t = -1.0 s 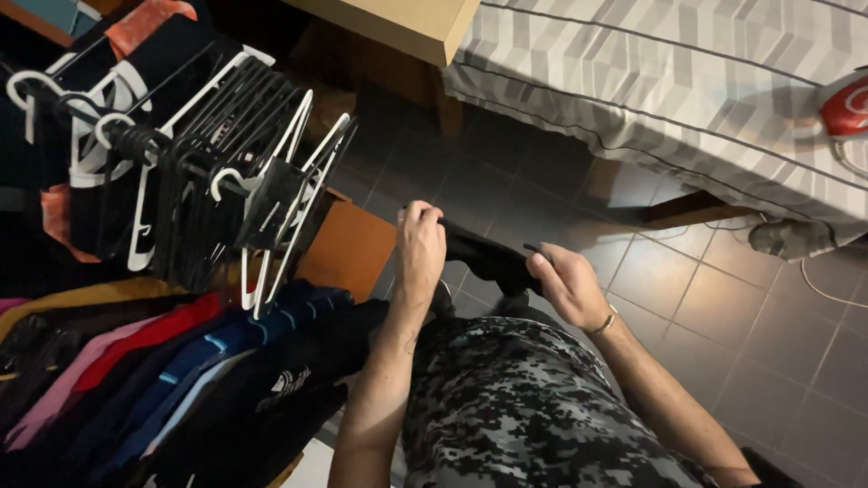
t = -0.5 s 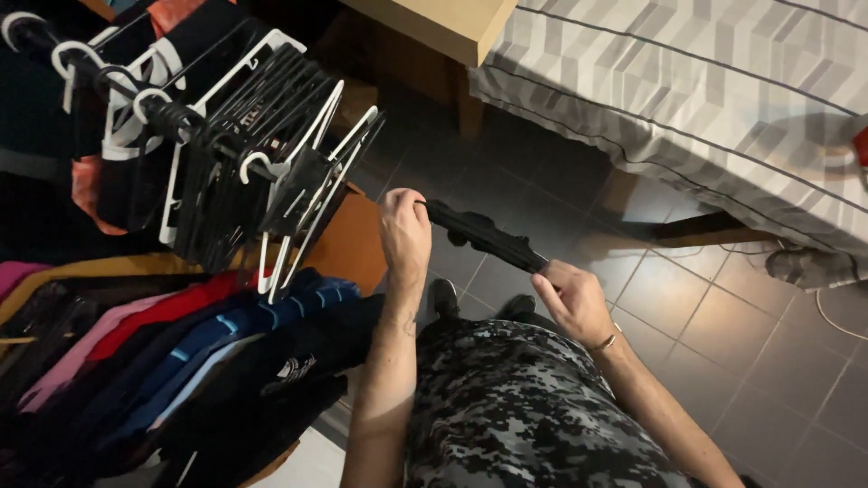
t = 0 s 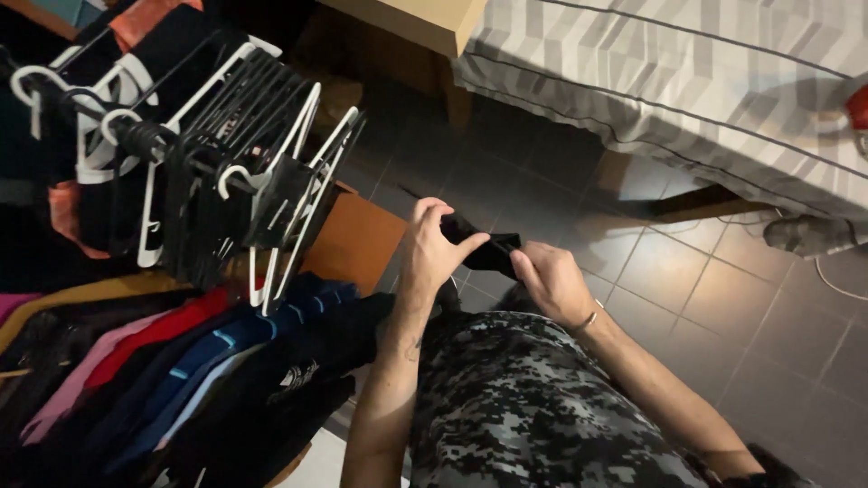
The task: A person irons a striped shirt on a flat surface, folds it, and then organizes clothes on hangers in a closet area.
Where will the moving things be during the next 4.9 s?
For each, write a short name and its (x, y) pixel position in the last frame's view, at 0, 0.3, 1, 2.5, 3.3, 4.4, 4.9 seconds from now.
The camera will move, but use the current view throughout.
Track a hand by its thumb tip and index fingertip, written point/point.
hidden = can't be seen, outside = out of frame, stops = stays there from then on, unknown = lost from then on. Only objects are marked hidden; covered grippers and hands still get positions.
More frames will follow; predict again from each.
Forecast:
small black garment: (486, 249) (496, 263) (450, 232) (440, 284) (383, 312) (361, 308) (369, 309)
black plastic hanger: (480, 230) (484, 232) (475, 233) (564, 106) outside (224, 194) (232, 214)
left hand: (476, 229)/(449, 216) (472, 243)/(457, 225) (415, 211)/(410, 191) (443, 277)/(436, 265) (412, 295)/(419, 288) (392, 300)/(398, 296) (397, 302)/(402, 296)
right hand: (514, 254)/(524, 275) (521, 240)/(524, 277) (517, 251)/(530, 279) (491, 136)/(487, 119) (181, 32)/(184, 17) (208, 177)/(195, 173) (225, 204)/(217, 198)

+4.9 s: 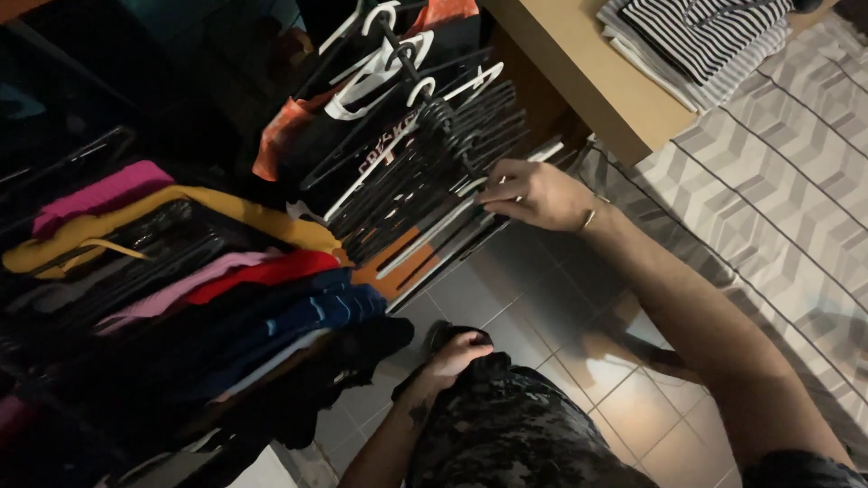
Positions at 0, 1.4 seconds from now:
small black garment: (458, 343) (756, 354)
left hand: (496, 350)/(492, 345) (756, 324)/(795, 293)
right hand: (484, 206)/(476, 197) (799, 349)/(759, 357)

